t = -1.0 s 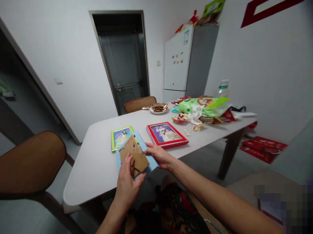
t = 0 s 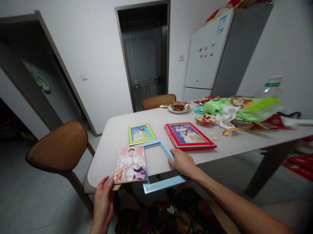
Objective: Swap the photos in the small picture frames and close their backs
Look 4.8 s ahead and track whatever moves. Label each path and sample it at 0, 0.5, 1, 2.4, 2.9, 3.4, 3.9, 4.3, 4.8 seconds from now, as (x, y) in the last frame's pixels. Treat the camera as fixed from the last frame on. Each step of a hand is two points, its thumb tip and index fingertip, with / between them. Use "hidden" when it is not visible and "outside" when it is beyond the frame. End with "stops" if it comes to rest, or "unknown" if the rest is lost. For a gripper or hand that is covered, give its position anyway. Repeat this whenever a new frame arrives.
brown backing board with stand: (128, 168) (131, 168) (132, 163) (154, 154) (136, 148) (128, 156) (119, 163) stops
pink portrait photo with black card back: (131, 164) (133, 163) (135, 155) (157, 153) (166, 150) (159, 159) (162, 158) (165, 151) (147, 154)
cream paper with small photo: hidden hidden hidden hidden (153, 156) (133, 164) (152, 154) (159, 152) (146, 157)
left hand: (113, 179)/(110, 176) (118, 178)/(114, 173) (131, 176)/(128, 164) (138, 154)/(138, 147) (116, 154)/(113, 151) unknown
right hand: (171, 158)/(172, 155) (145, 168)/(143, 162) (128, 165)/(136, 149) (155, 141)/(154, 138) (165, 143)/(162, 143) (165, 154)/(157, 144) (162, 148)/(156, 146) (172, 153)/(164, 144) (154, 159)/(148, 153)

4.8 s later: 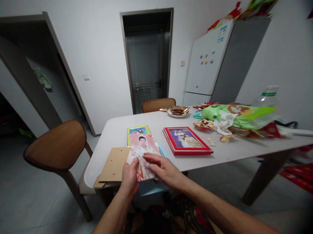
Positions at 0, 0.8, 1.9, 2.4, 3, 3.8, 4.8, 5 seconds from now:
brown backing board with stand: (115, 164) (115, 164) (115, 164) (115, 164) (115, 164) (117, 163) (137, 156) (144, 163)
pink portrait photo with black card back: (144, 156) (149, 150) (148, 160) (154, 161) (152, 162) hidden hidden hidden
cream paper with small photo: (143, 159) (148, 155) (151, 169) (160, 165) (155, 164) (151, 164) (154, 162) (154, 162)
left hand: (142, 157)/(143, 154) (131, 155)/(141, 154) (144, 157)/(152, 153) (138, 158)/(139, 156) (157, 187)/(151, 166) (125, 181)/(128, 165) (127, 160)/(122, 150) (135, 166)/(128, 156)
right hand: (151, 161)/(145, 155) (163, 152)/(158, 144) (149, 162)/(145, 171) (161, 156)/(161, 153) (161, 154)/(159, 156) (150, 161)/(149, 158) (141, 169)/(144, 149) (146, 170)/(148, 151)

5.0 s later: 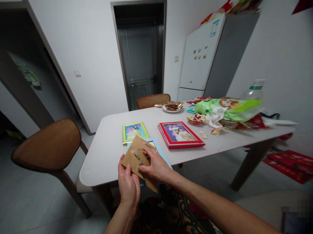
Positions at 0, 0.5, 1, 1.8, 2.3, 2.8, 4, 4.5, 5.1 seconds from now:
brown backing board with stand: (138, 159) (140, 159) (146, 158) stops
left hand: (129, 163)/(123, 153) (133, 168)/(128, 157) (141, 174)/(141, 166) (147, 185)/(145, 174) (145, 187)/(143, 177) (145, 187)/(143, 178) (148, 179)/(143, 171) (145, 181)/(143, 175) (145, 186)/(144, 175)
right hand: (141, 166)/(142, 148) (148, 172)/(145, 157) (155, 169)/(151, 163) (150, 171)/(147, 173) (151, 173)/(148, 173) (153, 176)/(149, 175) (152, 151)/(151, 151) (153, 149)/(154, 151) (158, 154)/(157, 156)

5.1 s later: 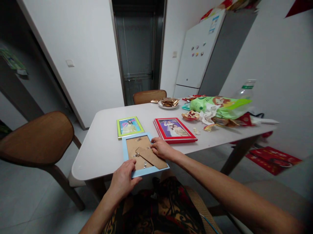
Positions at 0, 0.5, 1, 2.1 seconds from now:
right hand: (152, 148)/(151, 150) (148, 151)/(146, 151) (137, 159)/(135, 158) (132, 156)/(131, 158)

